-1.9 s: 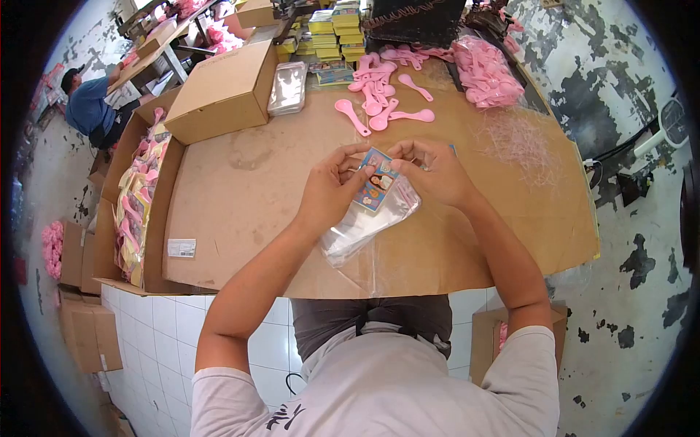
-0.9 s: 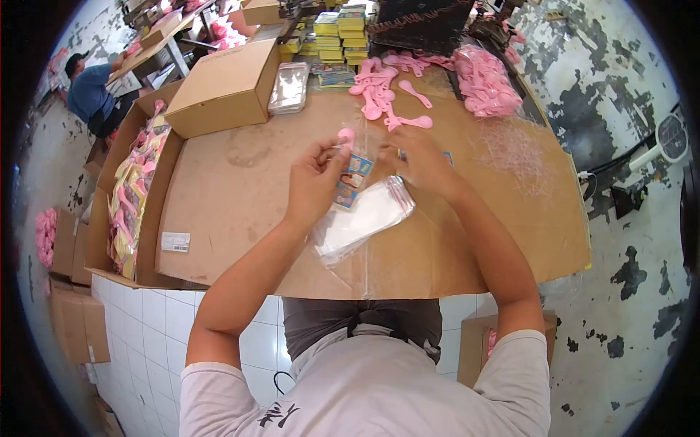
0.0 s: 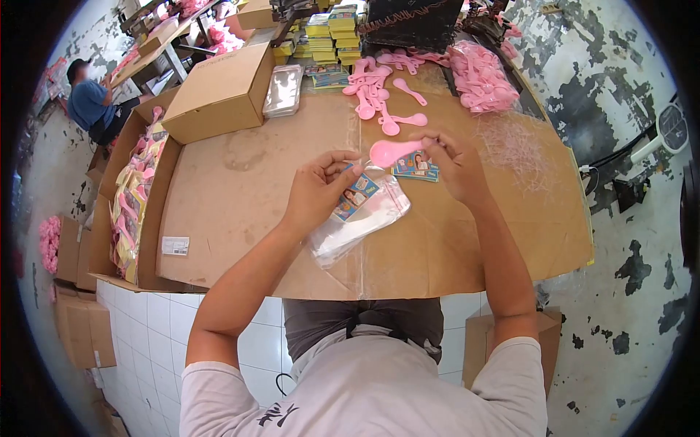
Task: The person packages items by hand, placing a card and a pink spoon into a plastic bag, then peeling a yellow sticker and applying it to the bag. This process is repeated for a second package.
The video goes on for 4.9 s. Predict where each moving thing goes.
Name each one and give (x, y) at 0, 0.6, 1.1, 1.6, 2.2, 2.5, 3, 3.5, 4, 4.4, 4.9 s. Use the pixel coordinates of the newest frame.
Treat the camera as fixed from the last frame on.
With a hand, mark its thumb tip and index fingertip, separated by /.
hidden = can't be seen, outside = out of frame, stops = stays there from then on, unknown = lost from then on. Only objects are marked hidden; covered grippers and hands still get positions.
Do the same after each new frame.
blue picture card with yellow back: (354, 197) (367, 214) (381, 210) (379, 216) (377, 221) (376, 205) (382, 201) (385, 209) (381, 208) (381, 209) (380, 198)
clear plastic bag: (354, 197) (363, 209) (378, 205) (379, 211) (377, 216) (376, 203) (382, 201) (385, 206) (381, 208) (381, 209) (380, 198)
pink plastic spoon: (395, 150) (361, 208) (386, 208) hidden hidden hidden hidden (384, 234) (380, 235) (379, 237) (376, 228)
left hand: (359, 169)/(359, 160) (370, 182)/(376, 173) (367, 187)/(371, 150) (371, 180)/(377, 156) (374, 192)/(378, 163) (362, 172)/(368, 157) (364, 170)/(370, 169) (361, 182)/(372, 169) (364, 180)/(372, 175) (368, 186)/(372, 176) (372, 188)/(375, 163)
right hand: (424, 143)/(413, 139) (407, 158)/(379, 133) (409, 155)/(407, 145) (399, 155)/(403, 141) (422, 138)/(426, 127) (498, 139)/(494, 126) (397, 183)/(389, 173) (407, 174)/(400, 172) (401, 183)/(399, 181) (402, 182)/(399, 176) (398, 194)/(392, 175)

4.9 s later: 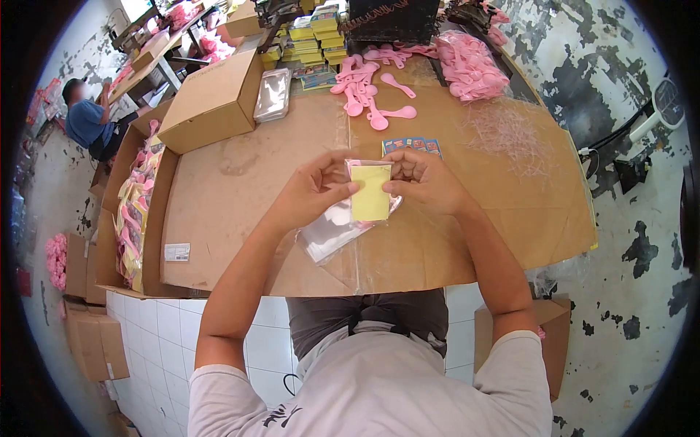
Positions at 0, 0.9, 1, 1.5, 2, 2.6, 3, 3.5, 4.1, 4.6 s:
blue picture card with yellow back: (370, 192) (126, 209) stops
clear plastic bag: (370, 192) (126, 209) stops
blue picture card with yellow back: (403, 155) (403, 155) (403, 155) (403, 155) (406, 155) (401, 152) (382, 176) (356, 203) (353, 199) (360, 205)
clear plastic bag: hidden (349, 216) (349, 216) (350, 191) (344, 200) (333, 203) (342, 205) (347, 208) (343, 205) (353, 208)
pink plastic spoon: (399, 113) (399, 113) (399, 113) (399, 113) (399, 113) (399, 113) (399, 113) (399, 113) (405, 105) (382, 150)
left hand: (358, 182)/(361, 157) (296, 188)/(293, 159) (351, 216)/(341, 169) (363, 206)/(351, 150) (341, 173)/(336, 168) (351, 164)/(349, 150) (362, 182)/(360, 160) (365, 184)/(365, 164) (358, 174)/(360, 160) (365, 182)/(369, 169)
right hand: (386, 186)/(380, 168) (497, 123)/(491, 114) (503, 119)/(506, 104) (412, 164)/(408, 141) (420, 147)/(424, 138) (410, 141)/(409, 134) (392, 164)/(388, 143) (377, 166)/(370, 168) (416, 110)/(408, 96) (390, 135)/(394, 108)

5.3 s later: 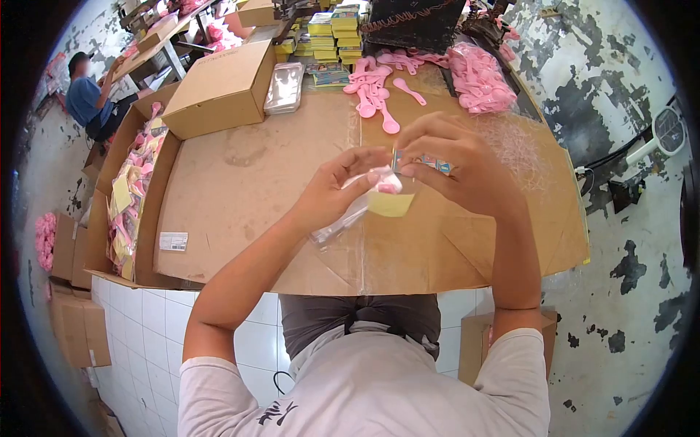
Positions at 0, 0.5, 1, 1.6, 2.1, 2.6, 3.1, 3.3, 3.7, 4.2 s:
blue picture card with yellow back: (390, 203) (393, 208) (382, 217) (378, 208) (379, 204) (385, 197) (390, 202) (389, 201) (389, 196) (338, 174)
clear plastic bag: (388, 197) (393, 202) (382, 211) (378, 205) (379, 201) (385, 197) (390, 202) (389, 201) (389, 197) (338, 176)
pink plastic spoon: (386, 188) hidden hidden (380, 236) (379, 230) (384, 223) (391, 229) (390, 229) (390, 226) (346, 209)
left hand: (378, 180)/(384, 152) (391, 181)/(398, 156) (382, 185)/(385, 162) (374, 172)/(381, 154) (372, 166)/(375, 147) (374, 173)/(379, 165) (368, 172)/(381, 168) (369, 173)/(382, 170) (370, 179)/(381, 166) (317, 181)/(320, 163)
right hand: (412, 167)/(412, 160) (412, 161)/(411, 150) (394, 172)/(395, 161) (520, 155)/(519, 139) (401, 183)/(394, 164) (403, 174)/(395, 165) (415, 174)/(404, 170) (414, 176)/(404, 173) (405, 193)/(398, 167) (436, 192)/(428, 179)

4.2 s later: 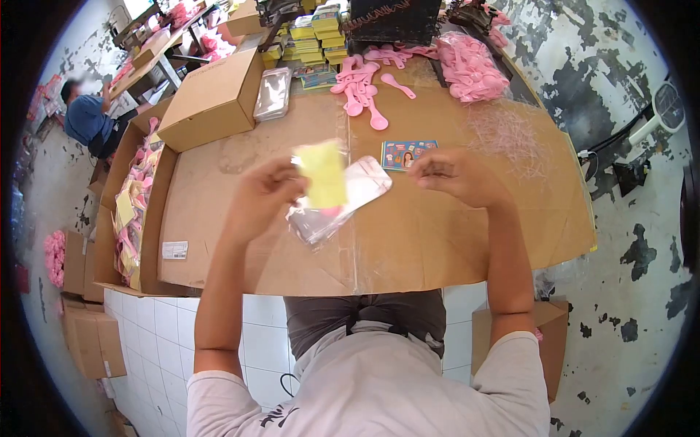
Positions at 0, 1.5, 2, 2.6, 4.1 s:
blue picture card with yellow back: (404, 156) (404, 156) (403, 152) (388, 164) (358, 181)
clear plastic bag: (350, 194) (350, 194) (343, 202) (335, 208) (335, 209)
left hand: (301, 183)/(304, 166) (336, 176)/(333, 161) (340, 172)/(338, 167) (350, 178)/(353, 172) (355, 175)/(357, 154)
right hand: (423, 186)/(415, 173) (456, 144)/(454, 132) (416, 144)/(417, 137) (401, 153)/(397, 148) (377, 170)/(375, 164)

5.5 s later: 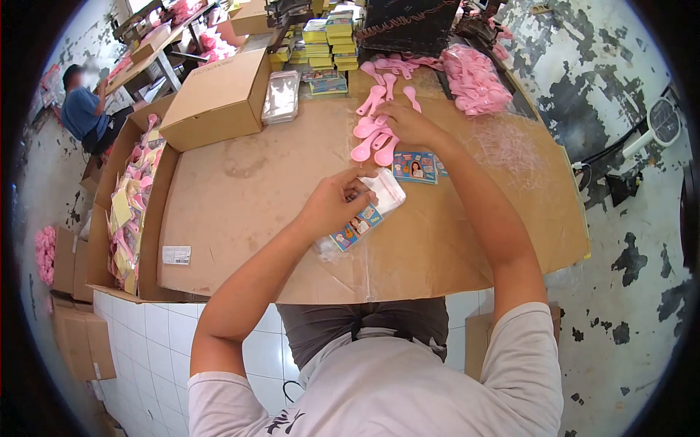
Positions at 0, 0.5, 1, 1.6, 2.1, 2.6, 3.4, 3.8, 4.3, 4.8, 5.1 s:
blue picture card with yellow back: (357, 226) (362, 216) (366, 224) (363, 225) (370, 217) (384, 215) (387, 231) (385, 230) (387, 205) (391, 206) (394, 205)
clear plastic bag: (352, 228) (357, 220) (363, 226) (360, 227) (368, 212) (384, 210) (387, 226) (385, 227) (387, 203) (391, 204) (394, 203)
pink plastic spoon: (387, 152) (404, 146) (400, 174) (401, 174) (364, 206) (383, 208) hidden hidden hidden (384, 230) (387, 232)
left hand: (370, 199)/(374, 176) (370, 180)/(371, 156) (379, 196)/(381, 169) (377, 196)/(378, 170) (371, 181)/(374, 166) (375, 181)/(383, 161) (382, 197)/(386, 167) (381, 199)/(387, 170) (370, 173)/(374, 161) (372, 176)/(379, 167) (371, 180)/(376, 173)
right hand: (384, 121)/(374, 114) (416, 130)/(409, 125) (413, 150)/(405, 133) (413, 152)/(405, 135) (397, 169)/(389, 154) (411, 178)/(407, 171) (400, 179)/(398, 169) (428, 148)/(432, 147) (510, 145)/(514, 129) (402, 182)/(394, 174) (409, 179)/(400, 174)

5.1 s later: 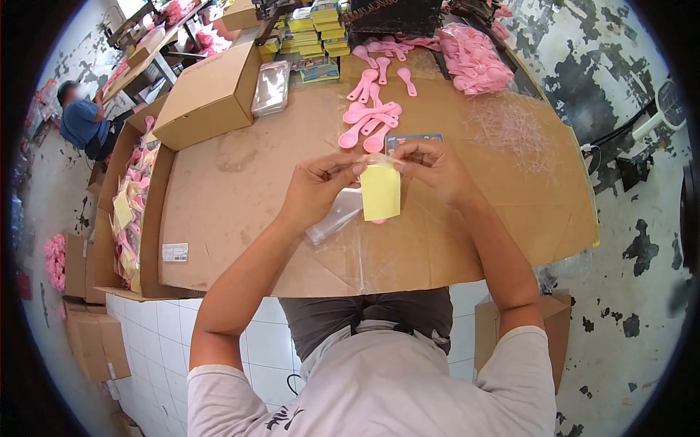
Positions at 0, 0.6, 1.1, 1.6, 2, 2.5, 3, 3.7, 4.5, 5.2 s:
blue picture card with yellow back: (381, 192) (382, 195) (377, 187) (315, 186) (121, 210) stops
clear plastic bag: (381, 190) (382, 195) (377, 189) (314, 189) (121, 210) stops
pink plastic spoon: (380, 221) (382, 225) (378, 221) (322, 227) hidden hidden hidden hidden hidden hidden
blue picture card with yellow back: hidden hidden hidden (410, 152) (410, 151) (399, 160) (401, 151) (411, 143) (374, 174) (344, 185)
clear plastic bag: hidden hidden hidden (356, 201) (356, 201) (349, 205) (333, 193) (342, 202) (344, 207) (333, 195)
left hand: (358, 167)/(365, 159) (361, 173)/(369, 162) (354, 166)/(363, 152) (293, 188)/(293, 169) (265, 162)/(267, 143) (349, 173)/(343, 170) (350, 157)/(349, 138) (361, 173)/(360, 146) (364, 176)/(367, 146) (350, 157)/(353, 141)
right hand: (399, 164)/(389, 159) (399, 166)/(394, 162) (393, 184)/(382, 158) (421, 151)/(422, 133) (423, 152)/(423, 134) (411, 151)/(406, 145) (412, 144)/(409, 135) (428, 133)/(425, 122) (395, 154)/(388, 150) (378, 123)/(370, 112)

